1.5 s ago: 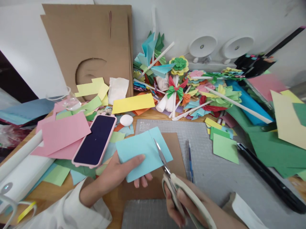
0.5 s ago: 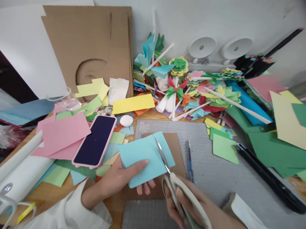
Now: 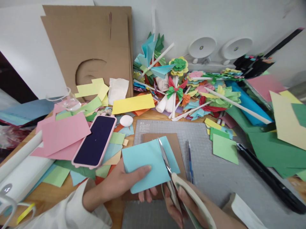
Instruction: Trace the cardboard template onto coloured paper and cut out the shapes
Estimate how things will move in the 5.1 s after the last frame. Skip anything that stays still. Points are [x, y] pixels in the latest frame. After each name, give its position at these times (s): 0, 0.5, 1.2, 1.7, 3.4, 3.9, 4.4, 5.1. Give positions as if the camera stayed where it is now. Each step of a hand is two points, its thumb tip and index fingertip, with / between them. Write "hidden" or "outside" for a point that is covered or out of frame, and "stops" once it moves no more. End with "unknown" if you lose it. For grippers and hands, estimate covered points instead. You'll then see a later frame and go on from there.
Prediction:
light blue paper square: [146, 165] [145, 164] [145, 164] [139, 147] [230, 143] stops
white-handled scissors: [174, 182] [174, 181] [174, 180] [180, 170] [172, 178] stops
left hand: [154, 167]/[155, 187] [154, 166]/[154, 186] [155, 166]/[155, 186] [145, 149]/[142, 167] [111, 132]/[94, 116] [112, 129]/[95, 117] [111, 130]/[94, 120] [138, 155]/[146, 141]
right hand: [176, 187]/[164, 200] [174, 187]/[165, 198] [169, 186]/[164, 197] [174, 174]/[173, 183] unknown

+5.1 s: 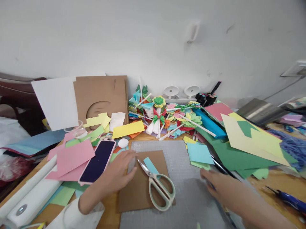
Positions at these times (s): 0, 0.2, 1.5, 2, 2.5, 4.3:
light blue paper square: [200, 153] [197, 152] [142, 149] [142, 149] [141, 150] [179, 158]
left hand: [133, 166]/[139, 156] [145, 179]/[149, 161] [130, 161]/[141, 152] [129, 161]/[140, 152] [130, 163]/[140, 152] [137, 142]/[138, 133]
right hand: [213, 181]/[201, 176] [212, 160]/[200, 154] [149, 159]/[144, 150] stops

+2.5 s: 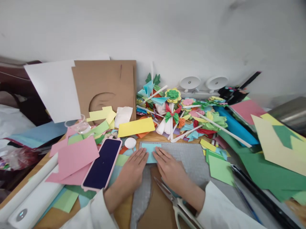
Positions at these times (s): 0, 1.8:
light blue paper square: [151, 152] [199, 169]
left hand: [137, 167]/[149, 154] [147, 145]/[149, 134]

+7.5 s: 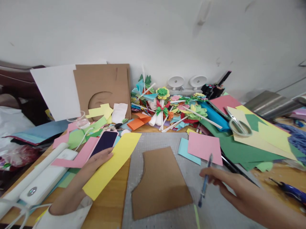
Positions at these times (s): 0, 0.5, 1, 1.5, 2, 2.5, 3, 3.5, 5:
brown cardboard template: [160, 181] [159, 189] [157, 191] stops
blue pen: [206, 180] [172, 164] [183, 152] [180, 137] [175, 138] [191, 139] [211, 152] [174, 147] [163, 153]
long yellow paper rectangle: hidden hidden [133, 169] [154, 139] [154, 142] [155, 143] [156, 142] [154, 142] [150, 170]
right hand: [218, 182]/[202, 177] [166, 181]/[166, 165] [172, 161]/[176, 153] [171, 136]/[176, 134] [168, 137]/[172, 136] [184, 135]/[182, 132] [199, 159]/[199, 146] [167, 152]/[166, 144] [160, 157]/[152, 152]

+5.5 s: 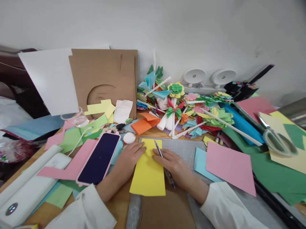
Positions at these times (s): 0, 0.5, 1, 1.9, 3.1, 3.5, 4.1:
blue pen: [164, 164] [164, 161] [164, 159] [197, 169] [270, 196] [211, 171] [208, 162]
pink paper rectangle: [230, 167] [230, 167] [230, 167] [230, 167] [239, 169] [234, 161] [234, 161]
long yellow paper rectangle: [149, 168] [150, 169] [150, 169] [148, 167] [148, 165] [149, 166] [157, 210]
left hand: [141, 154]/[146, 150] [140, 155]/[146, 150] [139, 153]/[144, 149] [139, 155]/[147, 148] [139, 154]/[147, 147] [139, 154]/[147, 148] [153, 204]/[166, 197]
right hand: [162, 161]/[152, 158] [166, 161]/[155, 154] [166, 161]/[156, 153] [200, 172]/[185, 157] [269, 194]/[248, 176] [206, 169]/[198, 162] [205, 159]/[184, 146]

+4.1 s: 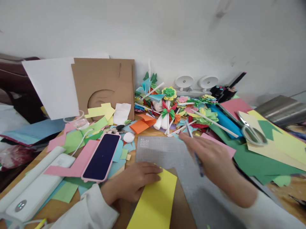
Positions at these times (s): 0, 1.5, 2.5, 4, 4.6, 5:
light blue paper square: hidden [151, 145] [151, 143] [216, 162] stops
blue pen: [195, 150] [150, 156] [153, 156] [160, 157] stops
long yellow paper rectangle: [156, 198] [155, 192] [155, 192] [149, 171] stops
left hand: [152, 191]/[163, 184] [134, 151]/[141, 143] [133, 151]/[141, 141] [138, 155]/[146, 147] [137, 154]/[145, 145] [138, 153]/[145, 144]
right hand: [193, 149]/[177, 139] [150, 153]/[142, 147] [153, 152]/[143, 146] [160, 155]/[149, 151] [163, 154]/[150, 149] [162, 154]/[150, 148]

